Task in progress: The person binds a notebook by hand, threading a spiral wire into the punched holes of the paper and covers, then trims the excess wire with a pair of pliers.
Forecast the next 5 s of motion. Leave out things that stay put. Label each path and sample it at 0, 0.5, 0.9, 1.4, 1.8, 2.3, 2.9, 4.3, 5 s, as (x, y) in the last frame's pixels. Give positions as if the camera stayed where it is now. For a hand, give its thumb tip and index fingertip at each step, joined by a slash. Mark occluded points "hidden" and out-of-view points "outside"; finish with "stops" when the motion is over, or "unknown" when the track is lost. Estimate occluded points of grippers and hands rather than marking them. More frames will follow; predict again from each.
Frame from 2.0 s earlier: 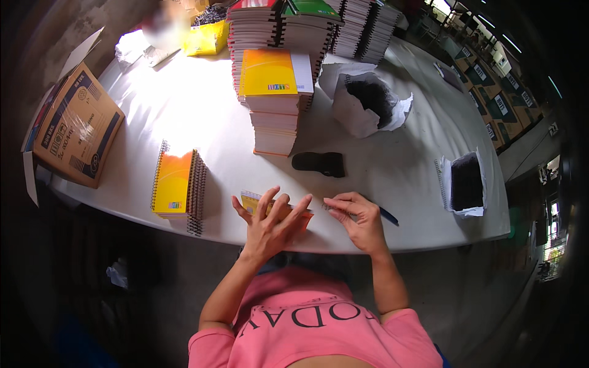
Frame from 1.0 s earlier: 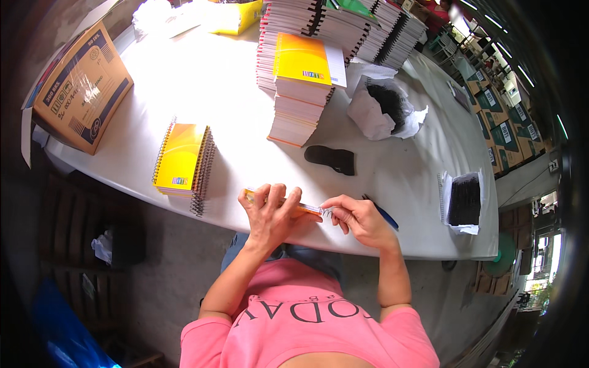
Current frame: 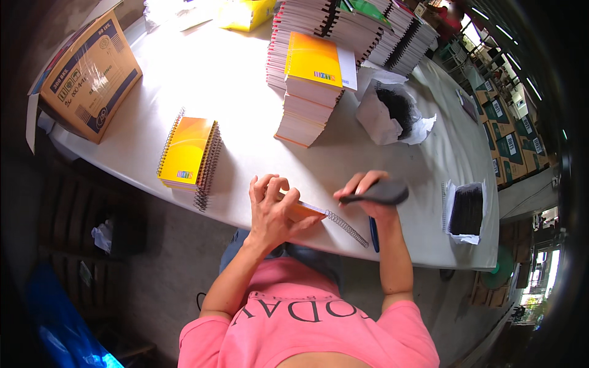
yellow-orange notebook: (294, 207) (293, 206) (294, 204) (297, 208) (303, 195) (298, 186) (307, 175) (176, 88) (187, 148)
black spiral wire: (348, 229) (350, 233) (328, 218) (318, 213) (304, 183) (309, 180) (315, 173) (178, 118) (168, 144)
black rubber pad: (377, 193) (328, 217) (341, 216) (291, 193) (329, 170) stops
blue-handled pliers: (375, 230) (375, 230) (375, 230) (375, 230) (373, 217) (327, 219) (316, 239) (383, 221) (383, 221)
left hand: (315, 218)/(295, 199) (316, 217)/(294, 200) (311, 215)/(289, 190) (307, 209)/(269, 177) (288, 190)/(270, 165) (300, 193)/(290, 183) (299, 204)/(295, 193) (137, 177)/(124, 159) (174, 175)/(167, 156)
right hand: (346, 197)/(339, 185) (335, 202)/(328, 197) (325, 198)/(318, 191) (308, 189)/(298, 183) (369, 215)/(382, 194) (319, 230)/(325, 210) (318, 234)/(309, 222) (205, 116)/(194, 102) (203, 177)/(183, 176)

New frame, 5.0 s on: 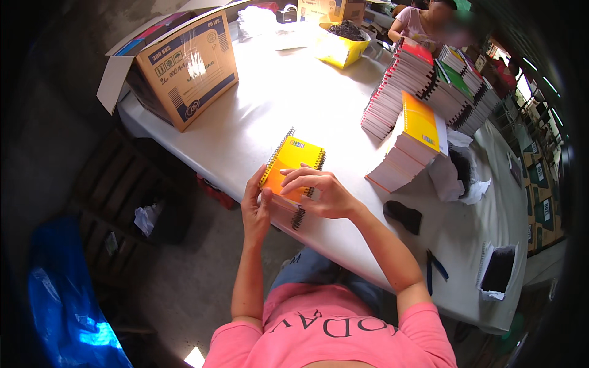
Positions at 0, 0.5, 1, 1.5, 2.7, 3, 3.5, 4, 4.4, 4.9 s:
yellow-orange notebook: (421, 121) (421, 121) (418, 123) (375, 191) (354, 229) (357, 227) (360, 233) (362, 237) (359, 233) (369, 233)
black spiral wire: hidden hidden hidden hidden (405, 247) (403, 252) (402, 265) (412, 256) (406, 260) (394, 234)
black rubber pad: (402, 216) (402, 216) (402, 216) (402, 216) (402, 216) (402, 216) (402, 214) (403, 235) (394, 238) (384, 232)
left hand: (272, 188)/(265, 169) (259, 184)/(263, 167) (249, 192)/(234, 177) (377, 197)/(376, 179) (380, 242)/(368, 226) (383, 242)/(369, 225) (380, 246)/(369, 221) (382, 245)/(360, 228) (377, 245)/(360, 225) (371, 232)/(367, 215)
right hand: (302, 198)/(286, 193) (308, 146)/(311, 144) (428, 134)/(446, 125) (408, 232)/(450, 191) (399, 245)/(395, 235) (396, 250)/(391, 232) (402, 238)/(401, 216) (398, 244)/(395, 233) (396, 241)/(390, 234) (388, 237)/(384, 231)

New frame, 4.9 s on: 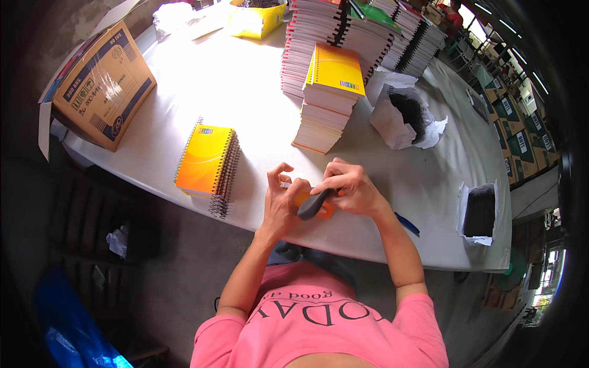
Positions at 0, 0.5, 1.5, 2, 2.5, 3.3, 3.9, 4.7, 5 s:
yellow-orange notebook: (311, 204) (300, 202) (310, 203) (313, 191) (317, 178) (276, 183) (200, 158) stops
yellow-orange notebook: (337, 70) (337, 70) (337, 70) (337, 70) (337, 70) (337, 70) (337, 70) (300, 145) (306, 203)
black spiral wire: (335, 201) (345, 223) (319, 196) (324, 186) (327, 178) (267, 157) (183, 149) stops
black rubber pad: (316, 203) (323, 211) (354, 167) stops
blue-handled pliers: (402, 223) (402, 223) (402, 223) (341, 229) (324, 239) (388, 227) stops
left hand: (313, 203)/(301, 186) (316, 214)/(291, 186) (297, 192)/(277, 177) (311, 194)/(261, 162) (313, 200)/(267, 169) (222, 199)/(222, 181) (170, 185)/(168, 173) (293, 162)/(290, 144) (296, 202)/(306, 195)
right hand: (328, 206)/(317, 202) (329, 199)/(319, 193) (374, 189)/(386, 165) (331, 233)/(341, 212) (324, 229)/(314, 224) (304, 171)/(311, 148) (240, 121)/(251, 92) (345, 188)/(387, 133) (468, 211)/(489, 207)

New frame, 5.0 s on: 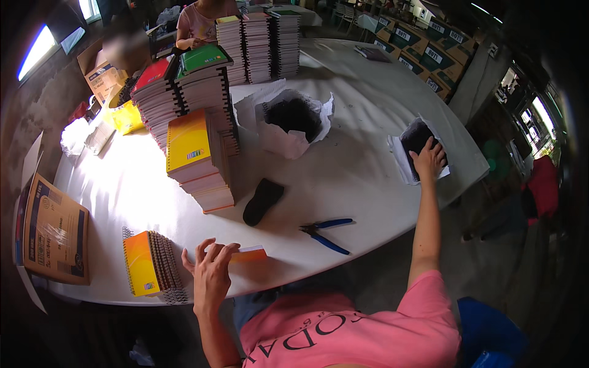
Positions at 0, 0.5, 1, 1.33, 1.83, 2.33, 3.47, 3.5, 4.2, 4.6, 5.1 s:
yellow-orange notebook: (237, 256) (241, 260) (239, 260) (240, 261) (239, 256) (240, 254) (245, 258) (246, 258) (247, 252) stops
black spiral wire: hidden hidden hidden (360, 158) (284, 243) (284, 247) (295, 250) (284, 253) (265, 250) (255, 250) (247, 240)
black rubber pad: (263, 201) (263, 201) (263, 201) (263, 201) (263, 201) (263, 201) (265, 242) (263, 237) (253, 235) (228, 236) (252, 211)
white paper packet of spiral wires: (421, 149) (420, 150) (436, 151) stops
bunch of black spiral wires: (419, 143) (383, 151) (388, 163) stops
left hand: (230, 259)/(233, 249) (263, 255)/(232, 253) (265, 252)/(240, 251) (267, 251)/(244, 252) (269, 250)/(247, 249) (269, 250)/(247, 246) (266, 259)/(243, 259) (266, 258)/(242, 258) (259, 248)/(210, 238) (259, 249)/(212, 241) (230, 248)/(220, 240)
right hand: (410, 154)/(428, 135) (383, 157)/(386, 141) (389, 155)/(386, 141) (360, 158)/(354, 145) (280, 246)/(267, 240) (276, 245)/(264, 235) (279, 236)/(261, 235) (279, 236)/(262, 235) (253, 228)/(242, 229) (243, 230)/(230, 230) (320, 231)/(325, 198)

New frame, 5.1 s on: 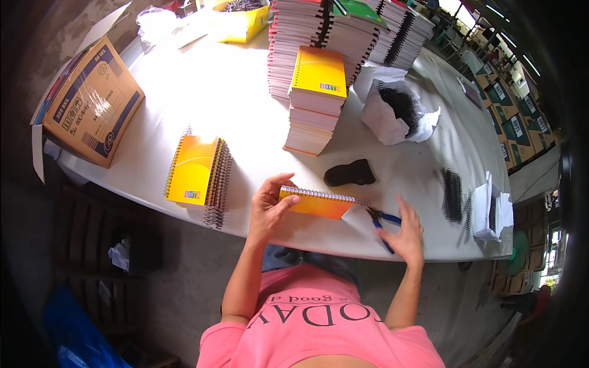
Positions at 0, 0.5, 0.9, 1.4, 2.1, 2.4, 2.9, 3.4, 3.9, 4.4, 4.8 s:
yellow-orange notebook: (317, 204) (319, 193) (328, 178) (304, 193) (203, 133) (191, 168) stops
yellow-orange notebook: (319, 72) (319, 72) (319, 72) (319, 72) (319, 72) (319, 72) (319, 72) (328, 73) (292, 151) (294, 207) (296, 205)
black spiral wire: (326, 195) (329, 186) (335, 177) (307, 176) (205, 155) (192, 154) (178, 154) (175, 160) stops
black spiral wire: hidden hidden hidden hidden hidden hidden hidden hidden hidden (455, 195) (404, 185)
blue-handled pliers: (383, 224) (351, 225) (338, 235) (390, 218) (402, 226) stops
left hand: (298, 195)/(292, 182) (316, 200)/(306, 195) (313, 200)/(315, 193) (281, 190)/(261, 177) (173, 199)/(143, 186) (168, 194)/(161, 178) (195, 199)/(179, 184) (171, 207)/(137, 192) (288, 171)/(282, 152) (315, 216)/(300, 199) (328, 211)/(310, 200)
right hand: (379, 222)/(397, 195) (337, 239)/(346, 212) (331, 244)/(327, 222) (379, 222)/(393, 205) (203, 92)/(189, 76) (171, 188)/(149, 182) (203, 136)/(206, 122) (343, 78)/(371, 52) (339, 191)/(389, 134) (455, 184)/(456, 177) (406, 183)/(404, 166)

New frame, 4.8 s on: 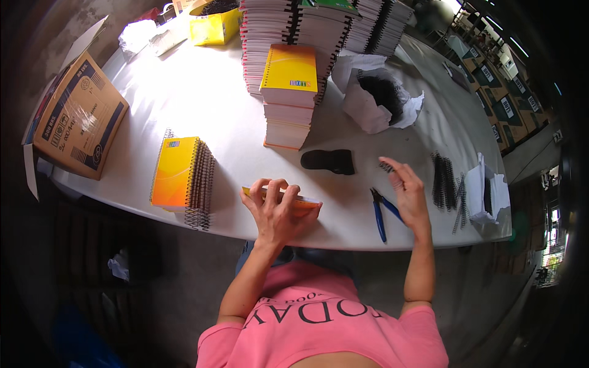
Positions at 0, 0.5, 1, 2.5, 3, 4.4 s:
yellow-orange notebook: (283, 201) (285, 203) (285, 200) (296, 209) (300, 208) (302, 186)
black spiral wire: (392, 173) (369, 188) (344, 206) (348, 216) (332, 218) (309, 180)
black rubber pad: (328, 161) (328, 161) (328, 161) (328, 191) (335, 196) (321, 174)
blue-handled pliers: (384, 210) (384, 210) (384, 210) (384, 210) (384, 210) (367, 214)
left hand: (315, 205)/(295, 195) (318, 205)/(293, 197) (317, 208)/(296, 196) (308, 216)/(289, 199) (306, 213)/(277, 186) (291, 196)/(278, 197)
right hand: (394, 171)/(391, 154) (363, 182)/(358, 162) (333, 206)/(322, 193) (341, 195)/(329, 189) (323, 189)/(313, 184) (357, 226)/(366, 205)

